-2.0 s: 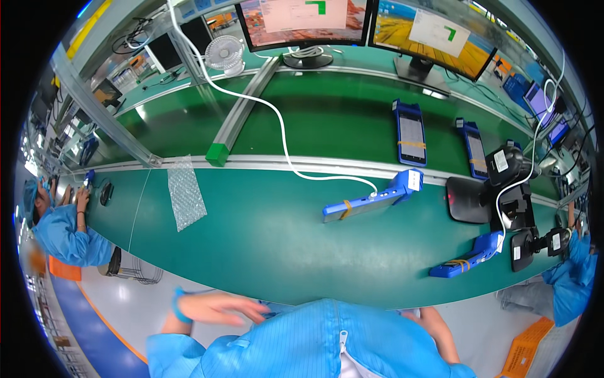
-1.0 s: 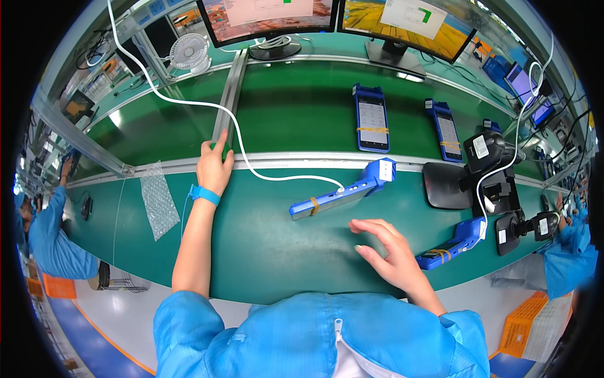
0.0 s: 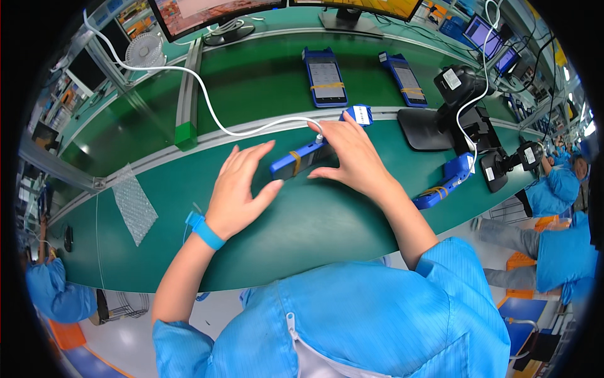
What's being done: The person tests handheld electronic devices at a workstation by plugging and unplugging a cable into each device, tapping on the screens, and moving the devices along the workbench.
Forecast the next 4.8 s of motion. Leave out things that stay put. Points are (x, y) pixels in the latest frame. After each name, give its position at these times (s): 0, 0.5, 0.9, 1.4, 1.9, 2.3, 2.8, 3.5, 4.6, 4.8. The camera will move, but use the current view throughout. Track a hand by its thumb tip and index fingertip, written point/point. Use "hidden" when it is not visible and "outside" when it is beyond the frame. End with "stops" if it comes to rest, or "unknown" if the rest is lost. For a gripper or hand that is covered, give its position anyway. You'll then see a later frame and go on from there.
blue handheld terminal with rubber band: (314, 153) (327, 157) (325, 157) (346, 176) (352, 178) (346, 179) (346, 180) (369, 182) (148, 115) (154, 93)
blue handheld terminal with rubber band: (325, 78) (325, 78) (325, 78) (325, 78) (325, 78) (304, 76) (330, 103) (329, 154) stops
white USB cable: (199, 80) (199, 80) (204, 90) (218, 86) (212, 94) (215, 83) (215, 89) (177, 139) (224, 71) (214, 73)
left hand: (276, 186)/(270, 144) (296, 167)/(298, 141) (304, 196)/(299, 153) (272, 101)/(273, 103) (305, 94)/(295, 76) (290, 92)/(271, 87) (294, 130)/(293, 109) (329, 238)/(322, 213) (137, 142)/(131, 131) (145, 113)/(140, 107)
right hand: (314, 177)/(311, 125) (323, 159)/(325, 133) (325, 148)/(323, 135) (339, 179)/(339, 170) (337, 189)/(339, 164) (340, 186)/(341, 172) (340, 186)/(343, 176) (326, 213)/(331, 203) (343, 146)/(343, 143) (339, 143)/(336, 140)

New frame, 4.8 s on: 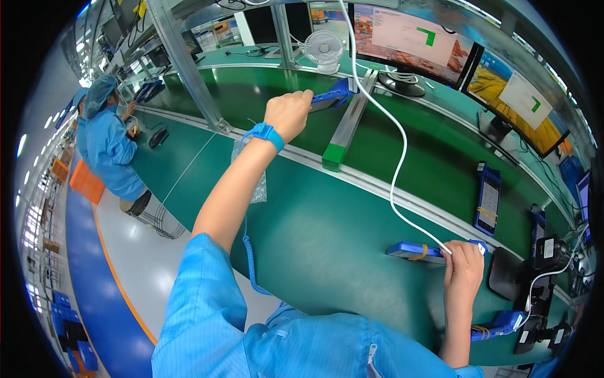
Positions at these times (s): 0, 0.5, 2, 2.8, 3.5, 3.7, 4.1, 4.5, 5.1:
blue handheld terminal with rubber band: (326, 97) (324, 102) (342, 134) stops
blue handheld terminal with rubber band: (494, 328) (494, 328) (494, 328) (494, 328) (494, 328) (494, 328) (486, 329) (487, 330) (443, 357)
blue handheld terminal with rubber band: (432, 253) (432, 253) (440, 252) (470, 250) (456, 273) stops
blue handheld terminal with rubber band: (488, 198) (488, 198) (488, 198) (488, 198) (488, 198) (455, 181) (431, 176) (347, 284) (469, 322)
white USB cable: (404, 137) (401, 133) (397, 125) (440, 125) (439, 200) stops
white USB cable: (562, 271) (562, 271) (562, 271) (562, 271) (562, 271) (562, 271) (562, 271) (545, 289) (550, 312)
left hand: (308, 107)/(307, 99) (315, 104)/(311, 102) (398, 211)/(403, 212) (388, 207)/(396, 209) (430, 156)/(423, 149) (445, 165)/(431, 146) (386, 152)/(389, 122) (279, 265)/(295, 234) (444, 327)/(468, 326)
right hand: (447, 253)/(448, 249) (440, 251)/(438, 249) (433, 260)/(446, 242) (461, 256)/(476, 239) (502, 325)/(513, 323) (480, 339)/(506, 323) (459, 333)/(497, 316) (487, 328)/(497, 318) (435, 352)/(442, 352)

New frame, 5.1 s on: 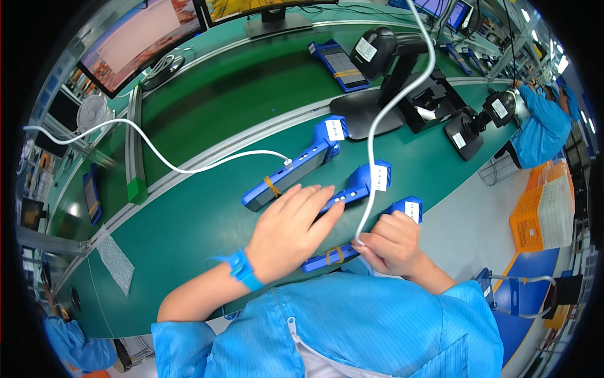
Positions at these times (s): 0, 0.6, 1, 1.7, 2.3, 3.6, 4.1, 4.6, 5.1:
blue handheld terminal with rubber band: (357, 249) (305, 282) (95, 234) (103, 179) (88, 196) stops
blue handheld terminal with rubber band: (345, 196) (320, 202) (320, 202) (320, 204) (315, 204) (320, 205) (321, 201) (319, 208) (401, 175)
white USB cable: (151, 146) (151, 146) (151, 146) (151, 146) (151, 146) (151, 146) (151, 146) (151, 146) (159, 156)
white USB cable: (401, 94) (355, 85) (347, 97) (344, 96) (331, 109) (334, 104) (331, 103) (331, 107) (369, 86)
left hand: (324, 223)/(345, 200) (258, 304)/(259, 285) (90, 275)/(79, 261) (101, 179)/(102, 183) (223, 264)/(229, 255) (187, 221)/(189, 214) (257, 214)/(257, 174) (265, 202)/(266, 167) (277, 198)/(277, 167)
right hand: (353, 246)/(361, 240) (343, 199)/(342, 199) (332, 200)/(334, 190) (322, 196)/(324, 195) (319, 209)/(328, 199) (322, 237)/(313, 190) (329, 192)/(318, 178) (308, 214)/(308, 199) (407, 159)/(405, 165)

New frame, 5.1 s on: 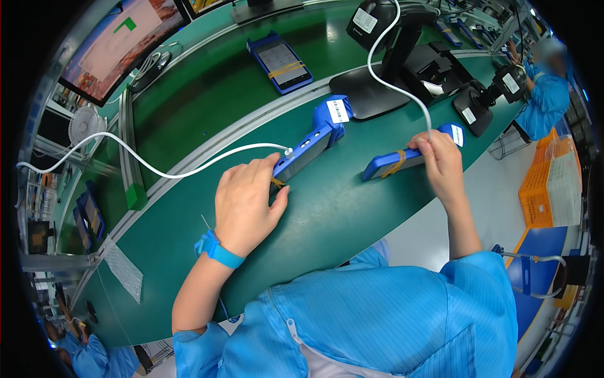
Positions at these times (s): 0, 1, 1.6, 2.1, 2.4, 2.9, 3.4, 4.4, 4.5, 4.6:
blue handheld terminal with rubber band: (304, 151) (323, 188) (329, 200) (329, 200) (329, 200) (329, 200) (329, 200) (335, 206) stops
blue handheld terminal with rubber band: (413, 157) (431, 148) (434, 148) (434, 150) (433, 148) (432, 148) (425, 143) (445, 129) stops
blue handheld terminal with rubber band: (279, 63) (279, 63) (279, 63) (279, 63) (251, 70) (253, 69) (276, 144) (245, 167) stops
white USB cable: (146, 164) (125, 162) (112, 180) stops
white USB cable: (372, 61) (392, 39) (403, 31) (396, 40) (390, 36) (385, 35) (367, 19) outside outside outside
left hand: (281, 190)/(278, 158) (287, 216)/(290, 194) (218, 103)/(212, 84) (259, 90)/(245, 72) (244, 87)/(225, 90) (221, 120)/(219, 94) (233, 184)/(234, 147) (299, 242)/(298, 206) (302, 242)/(299, 201) (304, 241)/(300, 196)
right hand: (419, 140)/(416, 146) (438, 137)/(438, 140) (448, 143)/(438, 139) (448, 146)/(438, 141) (447, 144)/(436, 140) (441, 141)/(435, 138) (412, 162)/(426, 130) (437, 142)/(451, 121) (433, 146)/(447, 125) (434, 147)/(448, 120)

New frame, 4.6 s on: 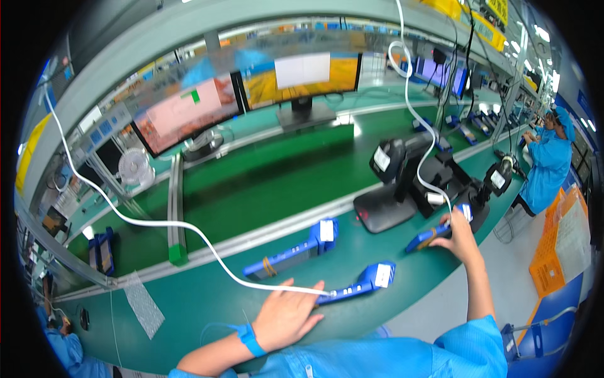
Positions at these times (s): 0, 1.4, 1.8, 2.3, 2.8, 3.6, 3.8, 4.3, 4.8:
blue handheld terminal with rubber band: (346, 292) (340, 281) (298, 320) (124, 265) (132, 227) (130, 240) stops
blue handheld terminal with rubber band: (293, 255) (293, 255) (293, 255) (293, 255) (301, 256) (282, 253) (275, 258) (269, 253) (289, 252)
white USB cable: (179, 224) (237, 209) (205, 214) (171, 231) (170, 239) (163, 216) (157, 215) (164, 214) (164, 271)
white USB cable: (411, 109) (422, 116) stops
left hand: (320, 319)/(321, 285) (313, 295)/(310, 280) (264, 335)/(260, 320) (110, 286)/(107, 278) (127, 220)/(130, 226) (218, 229)/(220, 222) (257, 246)/(259, 243) (238, 245)/(242, 247) (217, 278)/(217, 279)
right hand: (431, 244)/(443, 220) (356, 239)/(343, 241) (316, 238)/(306, 235) (284, 255)/(280, 249) (269, 252)/(271, 252) (270, 255)/(270, 250) (284, 257)/(282, 252) (278, 263)/(272, 231) (275, 274)/(272, 242)

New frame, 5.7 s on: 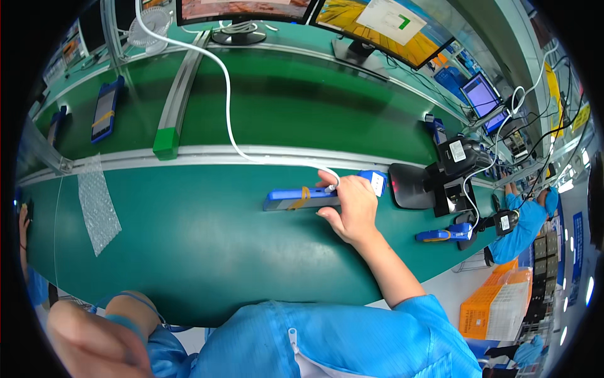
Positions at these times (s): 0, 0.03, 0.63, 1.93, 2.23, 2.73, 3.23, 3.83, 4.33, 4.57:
blue handheld terminal with rubber band: (326, 196) (324, 196) (324, 195) (380, 174) (376, 173) (373, 176) (356, 182) (354, 176) stops
white USB cable: (227, 94) (225, 98) (215, 101) (299, 58) (299, 56) (270, 55) (254, 50) (251, 86) stops
right hand: (310, 213)/(321, 174) (310, 212)/(321, 173) (303, 213)/(321, 184) (362, 182)/(382, 167) (361, 181)/(381, 166) (352, 184)/(373, 166) (338, 195)/(355, 165) (470, 231)/(484, 224) (426, 234)/(455, 222) (429, 237)/(457, 222)

